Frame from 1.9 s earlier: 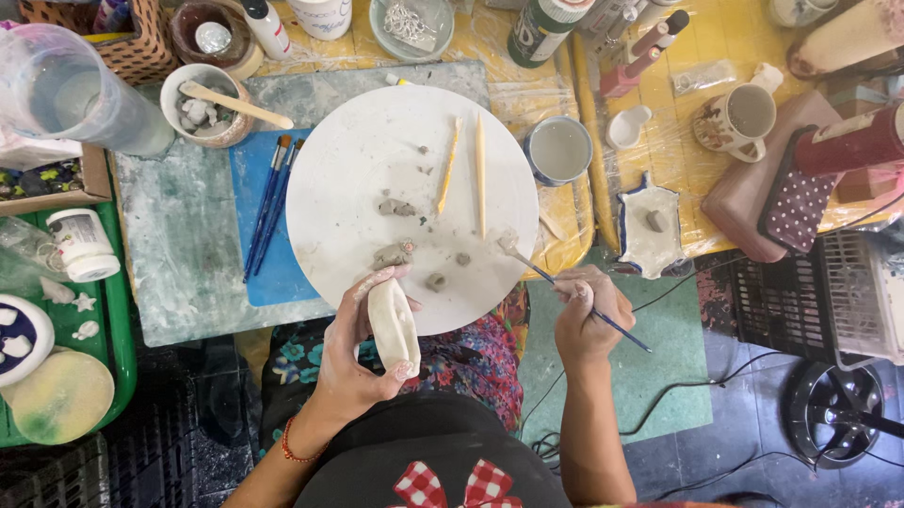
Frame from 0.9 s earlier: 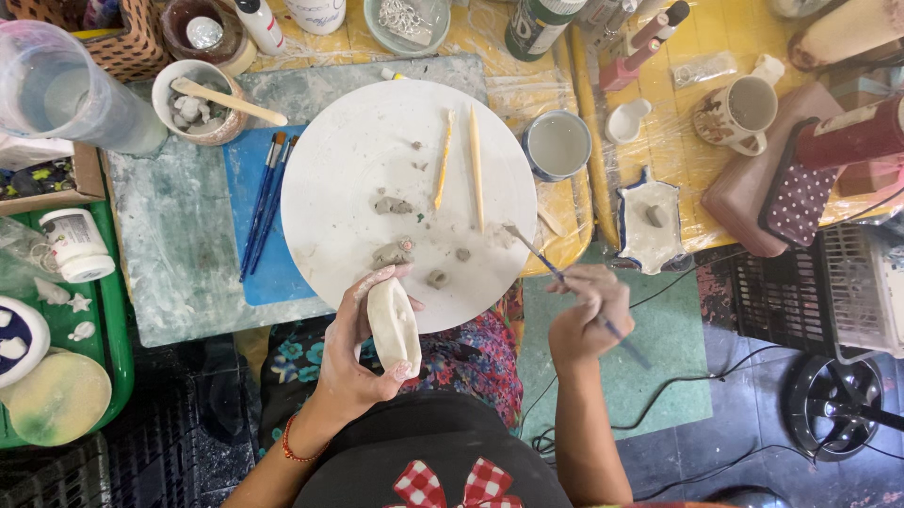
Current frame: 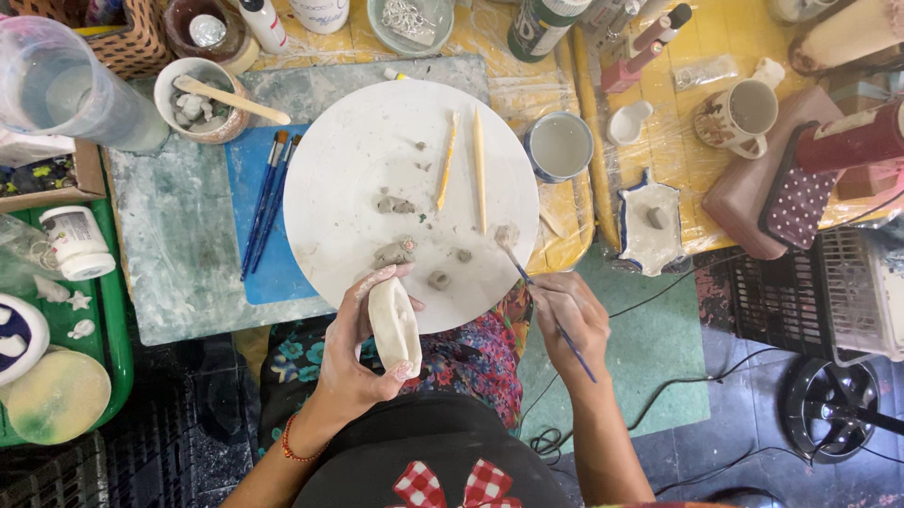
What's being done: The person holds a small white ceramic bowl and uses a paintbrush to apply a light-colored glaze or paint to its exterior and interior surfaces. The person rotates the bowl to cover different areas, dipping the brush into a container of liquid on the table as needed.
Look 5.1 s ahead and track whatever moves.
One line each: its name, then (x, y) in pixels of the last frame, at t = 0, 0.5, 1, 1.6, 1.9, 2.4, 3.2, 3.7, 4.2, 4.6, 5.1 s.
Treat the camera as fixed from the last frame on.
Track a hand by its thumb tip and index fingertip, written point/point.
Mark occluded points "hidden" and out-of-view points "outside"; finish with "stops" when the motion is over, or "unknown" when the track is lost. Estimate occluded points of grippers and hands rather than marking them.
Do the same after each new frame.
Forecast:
blue-handled paintbrush: (549, 310) (591, 275) (588, 284) (584, 264) (561, 305) (583, 281) (546, 317) (563, 310) (617, 185) (657, 238) (594, 265)
right hand: (533, 294)/(540, 292) (611, 256)/(579, 265) (612, 268)/(582, 270) (605, 247)/(579, 261) (570, 296)/(556, 287) (611, 269)/(586, 279) (539, 299)/(543, 301) (557, 289)/(552, 288) (627, 165)/(611, 180) (663, 214)/(630, 221) (615, 252)/(590, 260)

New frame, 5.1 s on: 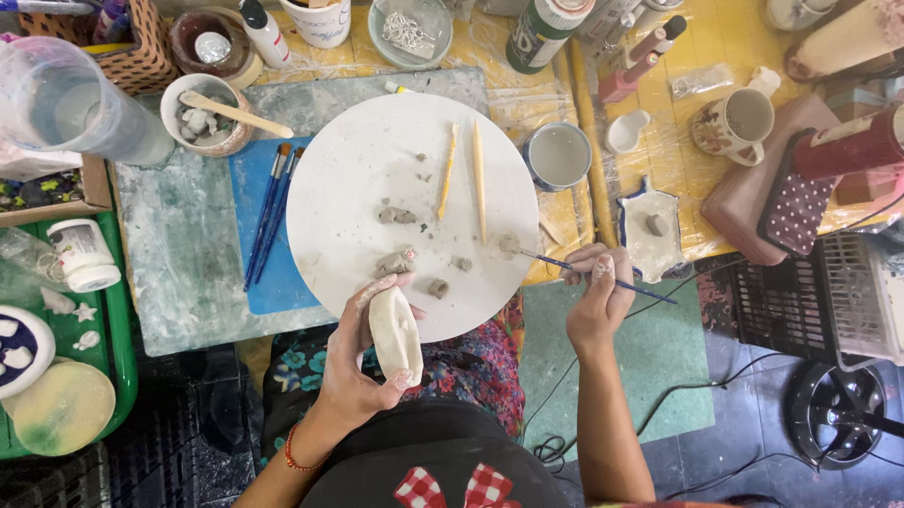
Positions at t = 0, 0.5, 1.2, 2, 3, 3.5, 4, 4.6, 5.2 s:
blue-handled paintbrush: (592, 274) (582, 297) (561, 310) (575, 270) (542, 320) (553, 307) (560, 307) (551, 312) (592, 264)
right hand: (612, 261)/(588, 268) (594, 278)/(571, 283) (550, 281)/(553, 287) (608, 255)/(579, 265) (519, 307)/(534, 308) (535, 290)/(544, 292) (534, 286)/(546, 286) (529, 298)/(543, 296) (600, 244)/(575, 250)

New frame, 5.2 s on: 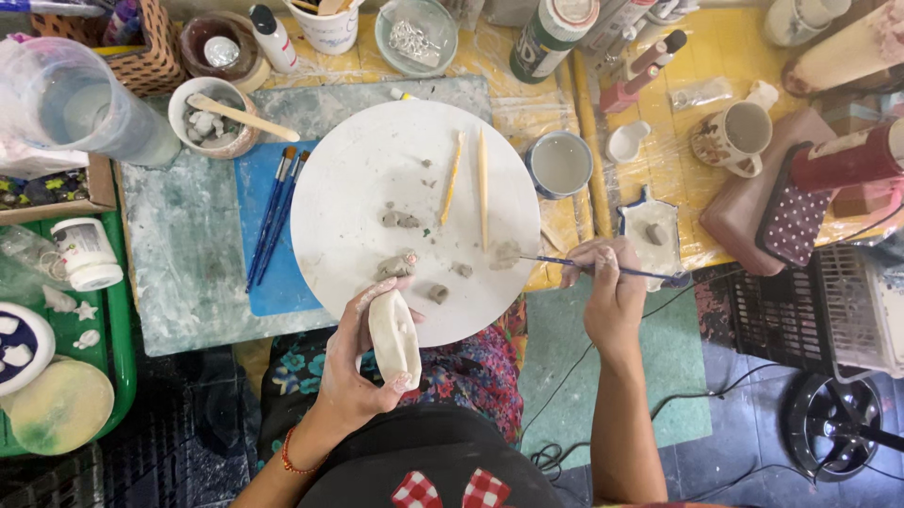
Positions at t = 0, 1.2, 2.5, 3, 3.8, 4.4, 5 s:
blue-handled paintbrush: (593, 267) (571, 290) (584, 269) (572, 317) (532, 323) (526, 317) (544, 309)
right hand: (601, 247)/(576, 253) (560, 271)/(558, 276) (600, 245)/(575, 262) (568, 292)/(560, 296) (505, 326)/(525, 316) (516, 316)/(523, 311) (533, 304)/(544, 304)

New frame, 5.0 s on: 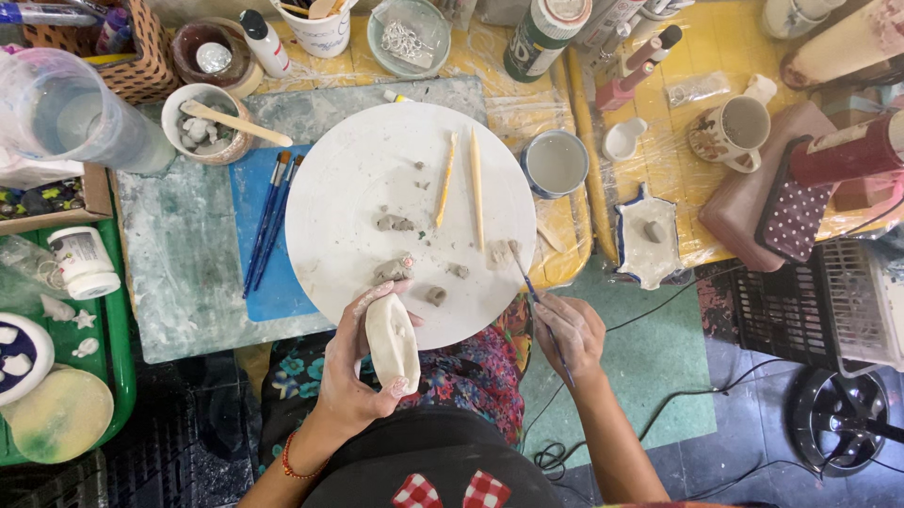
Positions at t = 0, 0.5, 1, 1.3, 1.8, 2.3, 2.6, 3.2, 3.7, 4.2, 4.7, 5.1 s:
small white clay bowl: (391, 343) (394, 343) (394, 343) (393, 343) (395, 341) (395, 342) (394, 344) (395, 345) (392, 346) (418, 274) (413, 192) (372, 64)
blue-handled paintbrush: (542, 312) (536, 308) (537, 311) (536, 303) (571, 308) (583, 274) (580, 272) (572, 274) (569, 294) (683, 276) (745, 245) (795, 130)
left hand: (411, 374)/(385, 285) (412, 376)/(389, 286) (412, 374)/(386, 285) (411, 375)/(387, 284) (411, 375)/(388, 284) (411, 375)/(389, 285) (410, 377)/(388, 284) (411, 378)/(388, 286) (408, 378)/(375, 281) (285, 235)/(475, 171) (328, 239)/(446, 36) (436, 193)/outside
right hand: (532, 307)/(542, 306) (531, 308)/(535, 300) (529, 311)/(532, 299) (530, 318)/(530, 299) (577, 304)/(572, 301) (579, 272)/(572, 267) (578, 272)/(569, 267) (571, 272)/(566, 267) (564, 291)/(561, 284) (714, 291)/(681, 288) (776, 264)/(744, 251) (842, 120)/(784, 114)

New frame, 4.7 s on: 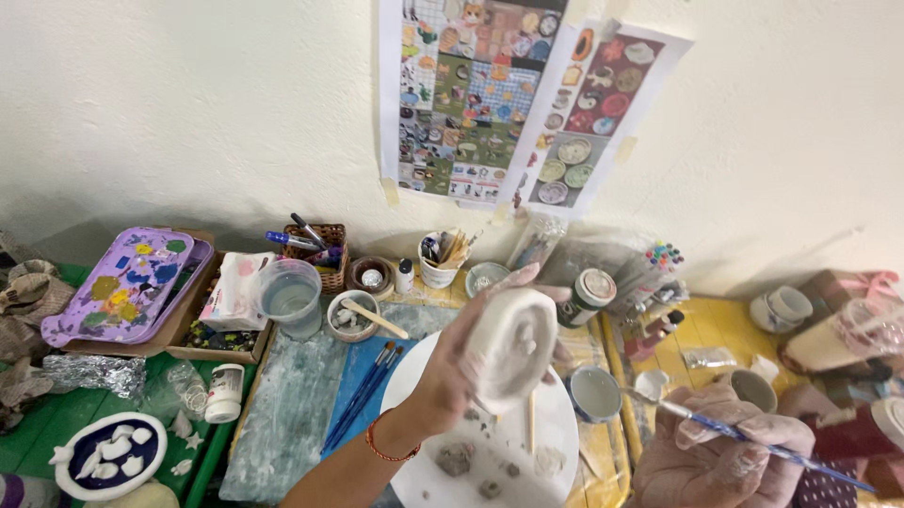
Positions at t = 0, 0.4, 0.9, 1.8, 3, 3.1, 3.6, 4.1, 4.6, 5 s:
small white clay bowl: (510, 350) (503, 282) (472, 279) (471, 287) stops
blue-handled paintbrush: (732, 432) (740, 354) (698, 292) (680, 260) (663, 280) (669, 283) (678, 271) (671, 272) (658, 268) (669, 266)
left hand: (470, 367)/(534, 269) (521, 353)/(510, 222) (467, 337)/(497, 219) (461, 339)/(494, 230) (463, 341)/(498, 232) (461, 341)/(497, 231) (455, 341)/(496, 235) (442, 334)/(495, 233) (439, 335)/(495, 239) (440, 339)/(498, 244)
right hand: (755, 449)/(733, 437) (763, 353)/(735, 343) (698, 305)/(669, 297) (673, 261)/(669, 252) (646, 295)/(627, 287) (651, 294)/(635, 284) (676, 275)/(653, 268) (659, 277)/(641, 270) (639, 271)/(623, 268) (639, 278)/(624, 274)

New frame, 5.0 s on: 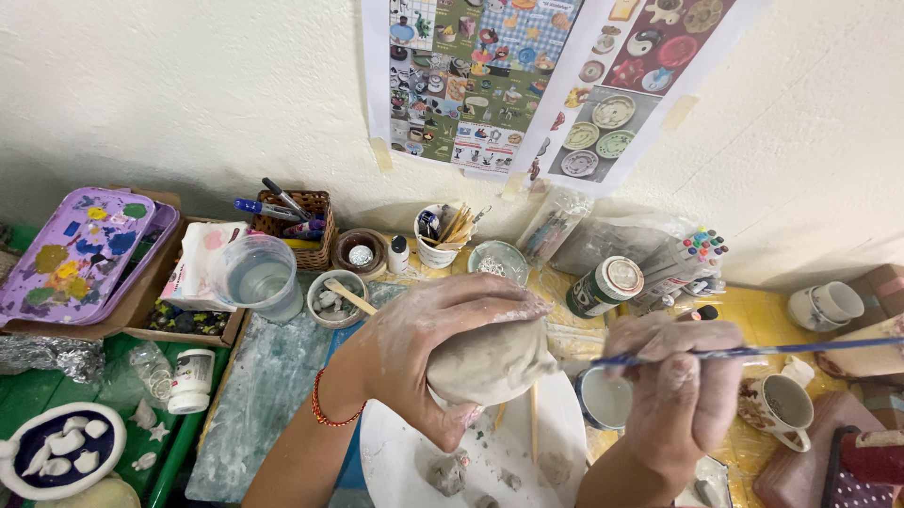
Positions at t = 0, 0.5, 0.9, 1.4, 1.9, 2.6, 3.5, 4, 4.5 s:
small white clay bowl: (489, 358) (499, 360) (499, 363) (495, 372) (497, 367) (497, 360) (544, 373) (538, 382) (541, 417)
blue-handled paintbrush: (723, 353) (737, 349) (769, 336) (659, 323) (702, 336) (758, 379) (695, 447) (720, 453) (700, 462)
left hand: (457, 413)/(527, 312) (482, 415)/(529, 314) (476, 416)/(536, 322) (474, 430)/(530, 327) (479, 423)/(516, 299) (477, 426)/(518, 304) (541, 435)/(577, 323) (520, 436)/(571, 335) (510, 480)/(582, 375)
right hand: (688, 365)/(668, 354) (684, 355)/(665, 347) (754, 339)/(724, 339) (673, 313)/(656, 323) (684, 332)/(678, 334) (717, 357)/(726, 351) (663, 432)/(665, 431) (703, 440)/(698, 437) (729, 450)/(714, 458)

